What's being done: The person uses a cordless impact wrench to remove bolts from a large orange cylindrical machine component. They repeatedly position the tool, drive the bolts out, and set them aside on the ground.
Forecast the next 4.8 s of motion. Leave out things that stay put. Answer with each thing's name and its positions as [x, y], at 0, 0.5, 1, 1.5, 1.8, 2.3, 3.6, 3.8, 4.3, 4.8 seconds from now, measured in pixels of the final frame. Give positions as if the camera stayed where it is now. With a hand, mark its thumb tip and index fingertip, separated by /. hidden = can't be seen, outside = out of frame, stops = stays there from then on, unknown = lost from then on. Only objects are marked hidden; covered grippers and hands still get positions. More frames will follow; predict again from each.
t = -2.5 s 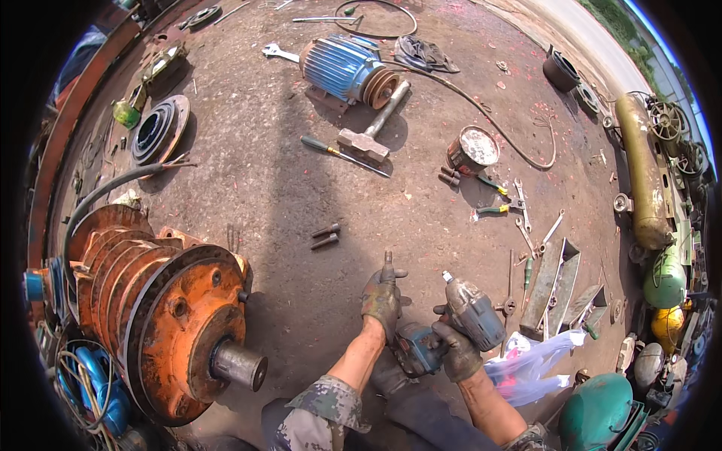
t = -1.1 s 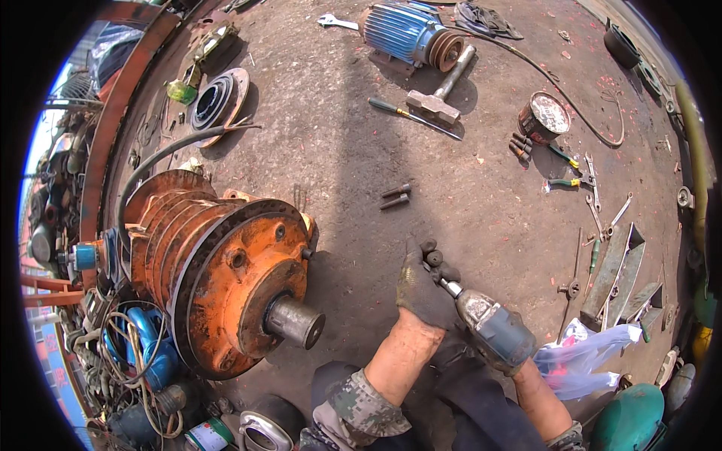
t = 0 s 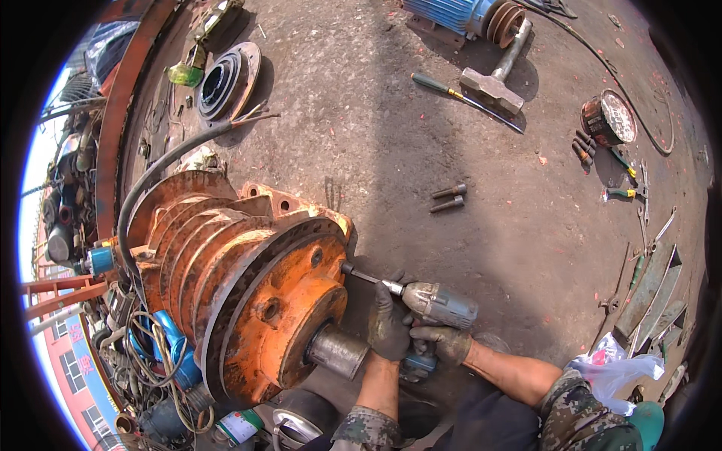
cordless impact wrench: [440, 307] [430, 306] [433, 308] [427, 298] [427, 302] [432, 301] [436, 306] [439, 303] [479, 294] [554, 263]
hex bit socket: [379, 282] [382, 281] [385, 285] [390, 281] [386, 281] [385, 282] [390, 285] [396, 282] [429, 277] [499, 252]
short dark bolt: [346, 268] [346, 268] [348, 264] [349, 265] [347, 266] [350, 266] [353, 268] [353, 268] [375, 265] [427, 258]
left hand: [375, 286]/[408, 273] [380, 279]/[407, 277] [374, 284]/[400, 283] [371, 274]/[395, 266] [377, 275]/[407, 271] [389, 266]/[406, 286] [387, 270]/[409, 280] [360, 274]/[383, 261] [380, 272]/[391, 252] [429, 264]/[442, 256]
right hand: [412, 331]/[407, 321] [411, 333]/[406, 324] [411, 337]/[412, 332] [412, 330]/[408, 319] [410, 333]/[409, 325] [413, 335]/[413, 331] [416, 339]/[414, 331] [424, 333]/[420, 322] [468, 323]/[457, 311] [536, 287]/[534, 284]

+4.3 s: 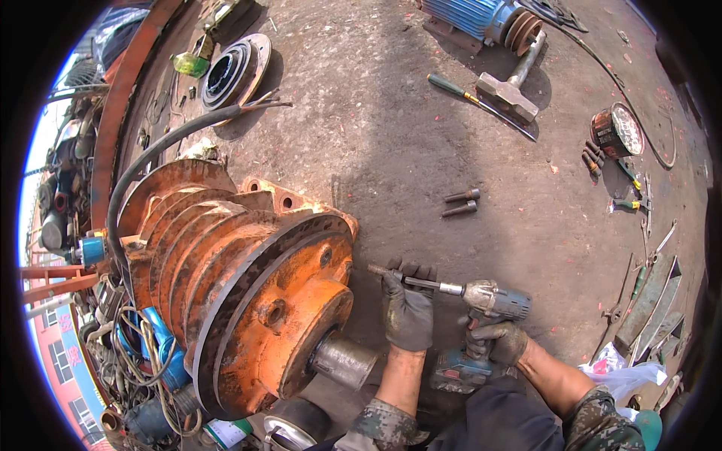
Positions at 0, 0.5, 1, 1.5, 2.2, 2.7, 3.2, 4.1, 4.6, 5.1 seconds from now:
cordless impact wrench: [495, 302] [568, 271] [601, 271] [573, 299] [573, 299] [573, 299] [564, 266] [568, 305] [554, 345] [561, 357]
hex bit socket: [434, 285] [505, 261] [512, 262] [507, 260] [507, 260] [507, 260] [510, 256] [473, 257] [436, 324] [449, 328]
short dark bolt: [381, 272] [434, 265] [514, 282] [548, 233] [584, 162] stops
long socket-head bolt: [463, 196] [463, 196] [463, 196] [463, 196] [458, 199] [444, 254] [409, 359] [392, 347] [372, 346] [392, 360]
long socket-head bolt: [459, 210] [459, 210] [459, 210] [459, 210] [457, 207] [441, 267] [402, 372] [390, 364] [375, 363] hidden
left hand: [385, 279]/[397, 259] [438, 272]/[450, 264] [523, 296]/[510, 287] [531, 349]/[527, 314] outside/[424, 412] [413, 355]/[421, 323] [386, 340]/[411, 336] [362, 318]/[391, 333] [343, 314]/[377, 338] [380, 339]/[387, 350]
right hand: [474, 333]/[463, 321] [542, 296]/[539, 293] [541, 282]/[537, 269] [549, 213]/[554, 195] [468, 210]/[467, 194] [413, 352]/[401, 308] [547, 278]/[562, 264] [528, 341]/[521, 305] [509, 374]/[506, 336] [514, 376]/[501, 337]

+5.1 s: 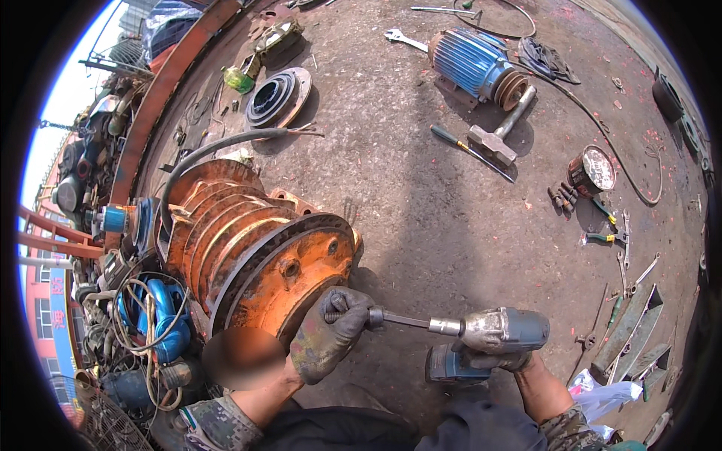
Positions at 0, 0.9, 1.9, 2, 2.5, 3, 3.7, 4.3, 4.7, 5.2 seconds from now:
cordless impact wrench: [504, 331] [487, 344] [448, 311] [449, 309] [443, 320] [443, 316] [442, 313] [439, 311] [439, 306] [449, 325]
hex bit socket: [422, 324] [421, 327] [398, 283] [397, 281] [392, 287] [389, 285] [388, 283] [387, 286] [389, 281] [408, 307]
long socket-head bolt: [368, 316] [373, 309] [350, 257] [348, 256] [347, 258] [347, 256] [346, 255] [345, 255] [345, 252] [349, 261]
left hand: [362, 297]/[366, 317] [376, 299]/[375, 314] [380, 335]/[381, 341] [380, 338]/[381, 344] [385, 340]/[384, 345] [392, 337]/[392, 344] [395, 333]/[394, 344] [393, 331]/[393, 342] [388, 331]/[393, 341] [370, 295]/[384, 312]
right hand: [474, 365]/[463, 330] [447, 370]/[440, 348] [420, 342]/[416, 318] [422, 338]/[418, 316] [426, 332]/[418, 313] [430, 325]/[418, 306] [426, 330]/[416, 307] [427, 335]/[417, 310] [424, 327]/[416, 303] [428, 337]/[424, 326]

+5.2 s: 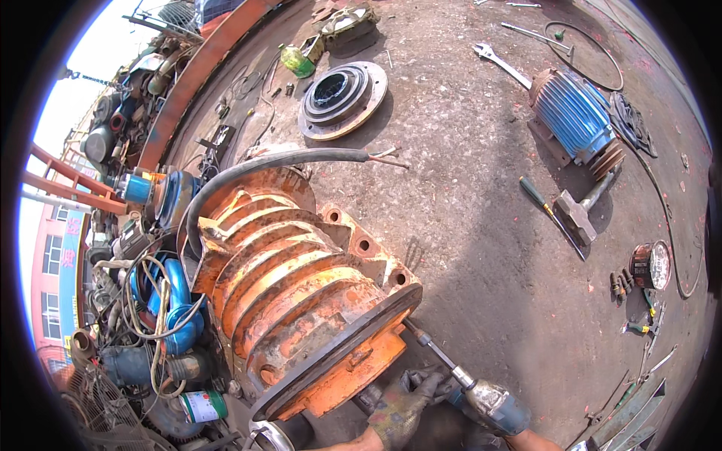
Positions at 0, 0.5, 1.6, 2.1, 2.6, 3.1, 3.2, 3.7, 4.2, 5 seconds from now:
cordless impact wrench: [496, 407] [509, 400] [522, 408] outside outside outside outside outside outside outside
hex bit socket: [451, 364] [465, 362] [483, 365] [423, 437] [387, 432] [404, 426] [403, 426] [417, 427] [422, 421] [426, 413]
long socket-head bolt: hidden hidden hidden outside [319, 431] [307, 427] [303, 428] [302, 421] [321, 411] [327, 406]
left hand: [430, 370]/[437, 382] [453, 350]/[460, 363] [482, 370]/[494, 374] outside [331, 418]/[341, 414] [330, 411]/[339, 405] [328, 412]/[338, 405] [342, 415]/[353, 409] [329, 410]/[353, 408] [328, 407]/[353, 405]
right hand: [466, 402]/[464, 390] [474, 406]/[479, 388] [477, 412]/[484, 392] [445, 441]/[445, 432] [376, 430]/[371, 419] [397, 435]/[390, 422] [400, 436]/[394, 423] [422, 447]/[414, 433] outside/[418, 436] [438, 445]/[429, 434]

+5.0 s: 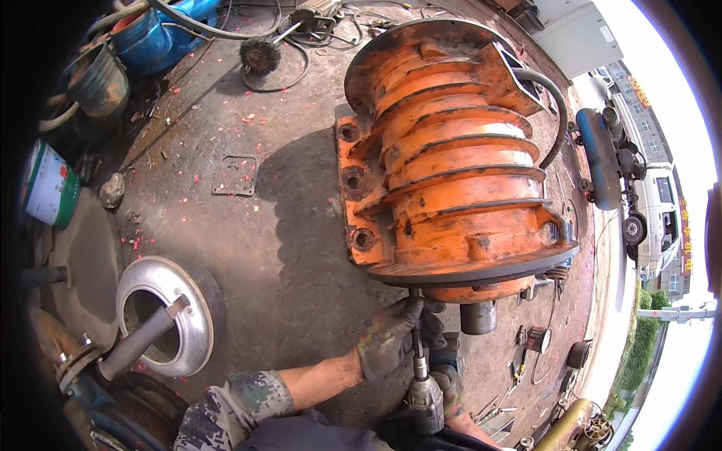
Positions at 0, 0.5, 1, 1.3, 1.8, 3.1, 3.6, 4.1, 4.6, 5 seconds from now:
cordless impact wrench: [426, 404] [426, 403] [424, 397] [426, 398] [430, 398] [416, 406] [453, 411] [492, 369] [487, 360] [471, 367]
hex bit socket: [420, 352] [420, 351] [422, 348] [423, 347] [424, 349] [410, 364] [430, 365] [478, 324] [466, 322] [448, 325]
left hand: [418, 302]/[439, 309] [430, 308]/[437, 308] [426, 306]/[439, 310] [423, 305]/[440, 310] [423, 303]/[440, 312] [421, 322]/[433, 332] [465, 383]/[472, 352] [556, 203]/[557, 193] [548, 207]/[521, 194] [551, 202]/[520, 189]
right hand: [416, 391]/[424, 373] [414, 385]/[424, 371] [421, 380]/[430, 372] [418, 381]/[428, 375] [418, 378]/[430, 373] [396, 395]/[398, 372] [435, 407]/[433, 385] [478, 371]/[468, 353] [474, 361]/[463, 346] [459, 360]/[449, 360]

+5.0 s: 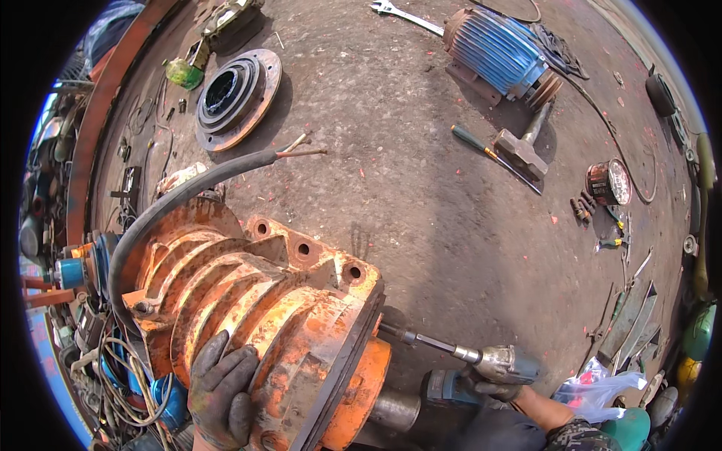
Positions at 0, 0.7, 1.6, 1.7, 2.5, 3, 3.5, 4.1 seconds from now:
cordless impact wrench: [507, 365] [506, 360] [508, 368] [509, 367] [507, 364] [507, 361] [506, 360] [494, 347]
hex bit socket: [447, 347] [451, 344] [456, 349] [456, 349] [455, 347] [455, 346] [454, 342] [431, 324]
right hand: [472, 384]/[471, 378] [471, 384]/[472, 375] [467, 380]/[466, 372] [467, 379]/[466, 371] [467, 377]/[466, 368] [470, 375]/[469, 364] [469, 375]/[467, 364] [465, 369]/[459, 346]

